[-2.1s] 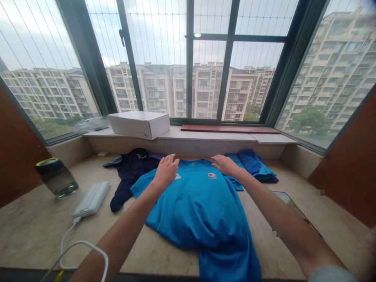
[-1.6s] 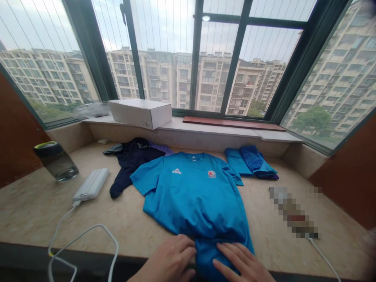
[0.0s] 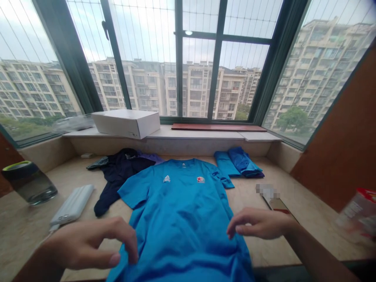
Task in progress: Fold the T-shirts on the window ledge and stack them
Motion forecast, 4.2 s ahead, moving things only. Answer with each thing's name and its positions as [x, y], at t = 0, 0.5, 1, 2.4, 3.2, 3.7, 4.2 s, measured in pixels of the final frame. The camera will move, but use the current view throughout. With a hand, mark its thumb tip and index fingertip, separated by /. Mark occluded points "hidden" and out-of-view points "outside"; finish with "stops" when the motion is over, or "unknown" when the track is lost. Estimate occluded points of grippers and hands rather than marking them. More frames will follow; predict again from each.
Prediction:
bright blue T-shirt with white logos: [183, 219] [183, 217] [182, 219] [179, 225] [178, 224] [181, 218] [182, 209]
left hand: [130, 244]/[139, 245] [158, 185]/[157, 178] [140, 180]/[142, 174] [138, 177]/[132, 170] [155, 178]/[162, 174] [157, 174]/[159, 166] [160, 163]/[159, 162]
right hand: [232, 218]/[227, 225] [231, 184]/[232, 184] [235, 166]/[235, 168] [200, 186]/[201, 178] [198, 182]/[196, 175] [208, 174]/[208, 168] [212, 168]/[211, 168]

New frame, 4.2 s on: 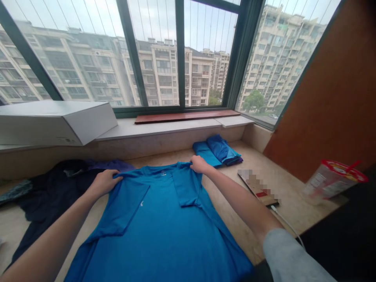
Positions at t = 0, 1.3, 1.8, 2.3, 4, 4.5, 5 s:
bright blue T-shirt with white logos: [162, 227] [163, 251] [158, 231] [161, 243] [181, 281] [176, 250] [173, 237]
left hand: [122, 175]/[120, 174] [114, 188]/[118, 186] [82, 239]/[94, 233] outside outside/[141, 279] [139, 215]/[143, 202] [159, 229]/[162, 213]
right hand: [192, 167]/[190, 166] [201, 173]/[201, 173] [214, 191]/[210, 192] [224, 246]/[221, 238] outside [192, 193]/[190, 200] [184, 217]/[178, 209]

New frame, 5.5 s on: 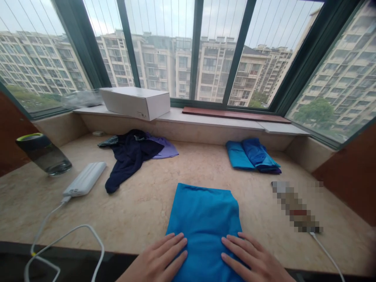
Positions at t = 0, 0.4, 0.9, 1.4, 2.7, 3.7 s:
bright blue T-shirt with white logos: [204, 231] [205, 219] [204, 218] [226, 220] [238, 150] [237, 156]
dark navy garment with patterned trim: [130, 154] [130, 154] [130, 154] [130, 154] hidden [124, 148]
left hand: [171, 269]/[195, 256] [183, 208]/[187, 203] [202, 248]/[212, 213] unknown
right hand: [239, 270]/[222, 257] [230, 210]/[226, 210] [227, 252]/[215, 216] [249, 231]/[240, 210] [235, 141]/[238, 139] [216, 176]/[214, 167]

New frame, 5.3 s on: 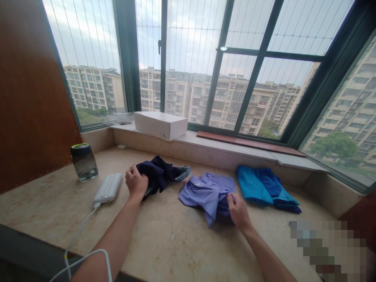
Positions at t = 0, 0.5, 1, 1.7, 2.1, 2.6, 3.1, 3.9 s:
lavender printed T-shirt: [209, 196] [191, 234] [198, 232] [220, 178] [220, 196] [218, 179] [212, 182] [237, 185]
right hand: [227, 193]/[224, 197] [210, 218]/[207, 215] [221, 196]/[219, 194] [276, 144]/[276, 149] [247, 142]/[248, 148] [263, 150]/[262, 150] unknown

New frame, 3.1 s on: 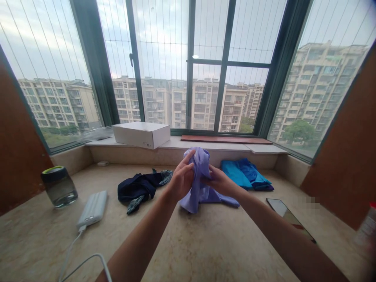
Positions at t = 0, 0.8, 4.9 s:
lavender printed T-shirt: [200, 180] [222, 178] [197, 217]
left hand: [196, 164]/[196, 150] [215, 190]/[215, 188] unknown

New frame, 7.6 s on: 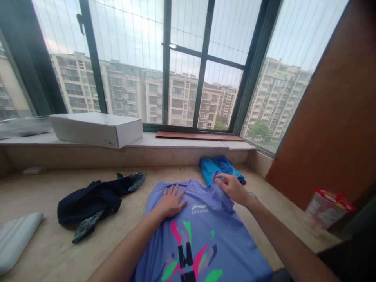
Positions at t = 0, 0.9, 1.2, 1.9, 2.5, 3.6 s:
lavender printed T-shirt: [191, 239] [170, 228] [173, 217] [173, 224] [174, 240] [176, 252]
left hand: [188, 203]/[185, 191] [188, 185]/[194, 180] [189, 184]/[197, 186] [189, 180]/[193, 177] [140, 191]/[150, 183] [147, 219]/[151, 222]
right hand: [219, 179]/[217, 181] [182, 212]/[180, 201] [183, 209]/[181, 199] [184, 206]/[185, 193] [177, 195]/[181, 184] [175, 202]/[172, 204]

